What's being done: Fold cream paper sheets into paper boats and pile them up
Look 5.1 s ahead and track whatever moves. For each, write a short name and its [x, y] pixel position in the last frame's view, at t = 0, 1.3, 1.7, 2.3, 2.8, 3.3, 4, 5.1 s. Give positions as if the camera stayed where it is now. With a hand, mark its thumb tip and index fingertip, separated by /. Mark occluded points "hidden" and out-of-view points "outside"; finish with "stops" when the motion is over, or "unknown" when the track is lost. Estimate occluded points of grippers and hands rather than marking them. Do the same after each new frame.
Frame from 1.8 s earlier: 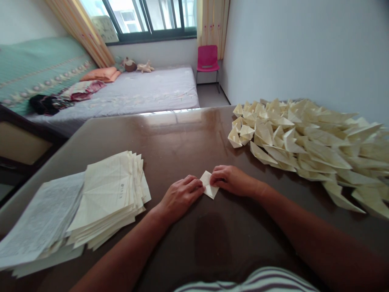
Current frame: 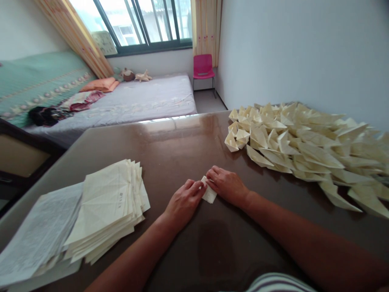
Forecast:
cream paper boat: [208, 191] [208, 195] [204, 186] [201, 183] [200, 190] [198, 186] stops
left hand: [203, 196]/[209, 189] [201, 197]/[202, 197] [198, 192]/[199, 188] [194, 190]/[197, 184] [195, 196]/[198, 195] [191, 184]/[194, 180] [191, 186]/[194, 181] [193, 197]/[198, 191]
right hand: [208, 180]/[210, 180] [209, 187]/[214, 186] [204, 189]/[204, 182] [208, 186]/[207, 185] [208, 195]/[206, 195] [205, 184]/[206, 183] [204, 183]/[206, 183] [210, 199]/[202, 191]

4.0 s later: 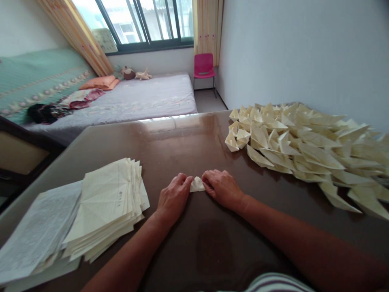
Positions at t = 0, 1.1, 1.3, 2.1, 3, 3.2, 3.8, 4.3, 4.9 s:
cream paper boat: [197, 185] [197, 184] [197, 184] [199, 183] [201, 185] [201, 190] [203, 190] [202, 192] [206, 195]
left hand: [190, 185]/[194, 181] [193, 196]/[197, 190] [192, 194]/[198, 189] [193, 190]/[196, 181] [198, 194]/[198, 179] [201, 200]/[203, 179] [204, 199]/[207, 178] [201, 192]/[207, 186] [204, 197]/[209, 183]
right hand: [204, 183]/[205, 183] [210, 198]/[202, 190] [209, 197]/[202, 190] [205, 190]/[203, 178] [204, 189]/[207, 187] [206, 190]/[209, 190] [207, 186]/[208, 185] [201, 198]/[203, 184] [206, 194]/[203, 187]

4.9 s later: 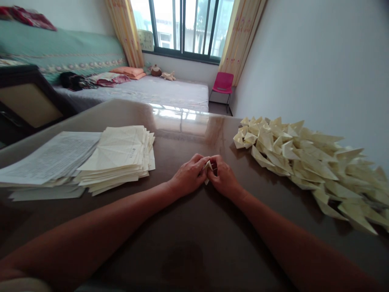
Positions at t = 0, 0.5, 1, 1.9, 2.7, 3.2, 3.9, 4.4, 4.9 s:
cream paper boat: [208, 170] [205, 175] [206, 175] [206, 173] [205, 169] [207, 169] [207, 169] [208, 164] [214, 153]
left hand: [206, 172]/[214, 161] [201, 173]/[202, 170] [200, 176]/[201, 177] [207, 179]/[210, 160] [206, 166]/[202, 169] [207, 165]/[206, 165] [207, 164]/[205, 165] [204, 158]/[201, 160] [200, 153]/[197, 155]
right hand: [208, 170]/[207, 163] [209, 172]/[208, 171] [213, 178]/[210, 177] [208, 179]/[208, 163] [207, 173]/[210, 174] [209, 166]/[209, 168] [211, 165]/[209, 168] [215, 160]/[212, 163] [226, 152]/[227, 152]

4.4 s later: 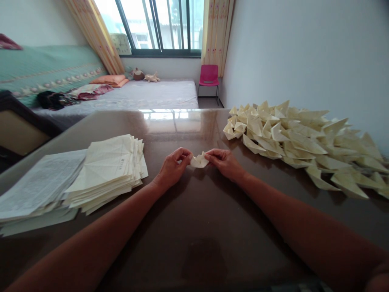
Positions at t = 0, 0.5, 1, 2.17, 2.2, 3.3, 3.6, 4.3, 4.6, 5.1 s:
cream paper boat: [199, 161] [203, 150] [196, 159] [202, 159] [202, 160] [199, 156] [198, 161] [270, 108] [268, 117] hidden
left hand: [193, 157]/[192, 159] [189, 152]/[187, 154] [203, 171]/[196, 149] [202, 165]/[201, 161] [202, 165]/[201, 161] [193, 163]/[192, 161] [193, 167]/[195, 157] [192, 164]/[195, 156] [192, 164]/[195, 160] [193, 166]/[197, 165]
right hand: [205, 157]/[203, 159] [215, 146]/[217, 146] [206, 154]/[204, 153] [204, 161]/[204, 161] [204, 161]/[204, 161] [211, 148]/[206, 152] [208, 153]/[205, 157] [279, 115]/[278, 115] [266, 124]/[265, 122] [244, 134]/[241, 133]

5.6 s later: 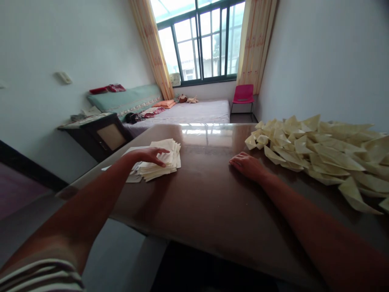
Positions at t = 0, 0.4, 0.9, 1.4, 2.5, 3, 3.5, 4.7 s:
cream paper sheet: [160, 148] [160, 148] [160, 148] [157, 153] [207, 177] [209, 167] [207, 168] [209, 165]
left hand: [165, 165]/[169, 152] [163, 165]/[168, 156] [164, 166]/[167, 157] [164, 165]/[166, 158] [218, 189]/[222, 184] [195, 183]/[202, 182] [190, 179]/[197, 179] [210, 181]/[211, 177]
right hand: [232, 163]/[231, 165] [232, 163]/[232, 165] [233, 163]/[232, 165] [233, 164]/[231, 165] [230, 184]/[222, 185] [224, 167]/[231, 172] [221, 166]/[227, 170] [218, 185]/[221, 172]

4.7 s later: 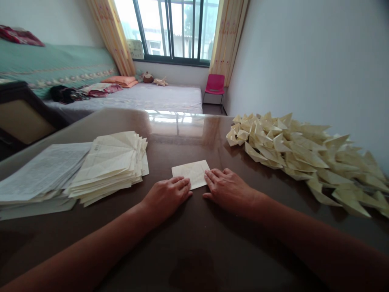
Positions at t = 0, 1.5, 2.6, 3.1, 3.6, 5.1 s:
cream paper sheet: [191, 174] [197, 180] [197, 178] [197, 178] [196, 180] [200, 168]
left hand: [192, 193]/[192, 186] [182, 195]/[191, 196] [194, 206]/[198, 183] [190, 201]/[195, 187] [190, 195]/[192, 188] [188, 190]/[193, 164]
right hand: [203, 197]/[204, 178] [209, 185]/[210, 189] [204, 174]/[213, 177] [206, 173]/[208, 170] [202, 183]/[195, 171] [210, 167]/[206, 150]

